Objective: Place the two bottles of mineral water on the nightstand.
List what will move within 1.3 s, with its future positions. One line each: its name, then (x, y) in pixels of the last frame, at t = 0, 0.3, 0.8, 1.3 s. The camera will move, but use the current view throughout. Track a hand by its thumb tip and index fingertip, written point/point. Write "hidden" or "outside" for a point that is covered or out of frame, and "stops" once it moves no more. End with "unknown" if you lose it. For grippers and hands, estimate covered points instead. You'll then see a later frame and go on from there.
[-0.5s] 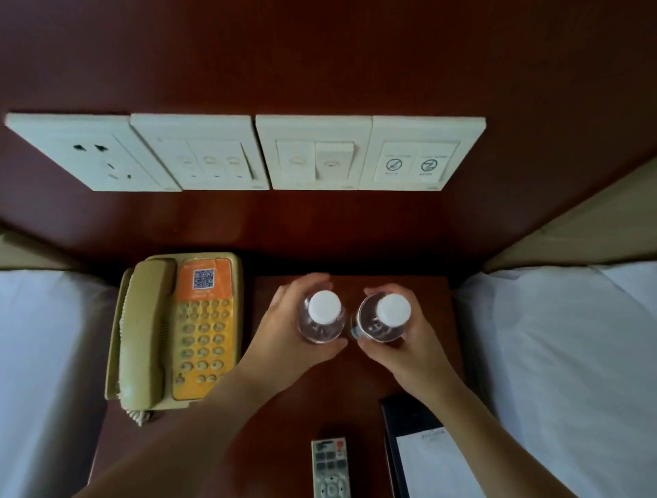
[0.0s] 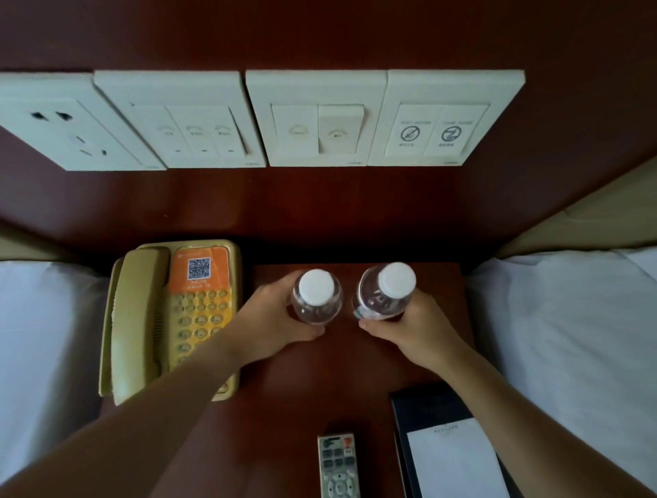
clear water bottle with white cap: (317, 298) (322, 270) (323, 261) (324, 261)
clear water bottle with white cap: (383, 293) (372, 266) (372, 260) (372, 260)
left hand: (319, 335)/(325, 283) (317, 313)/(327, 269) (322, 306)/(328, 266) (319, 306)/(327, 266)
right hand: (363, 329)/(369, 288) (347, 308)/(354, 259) stops

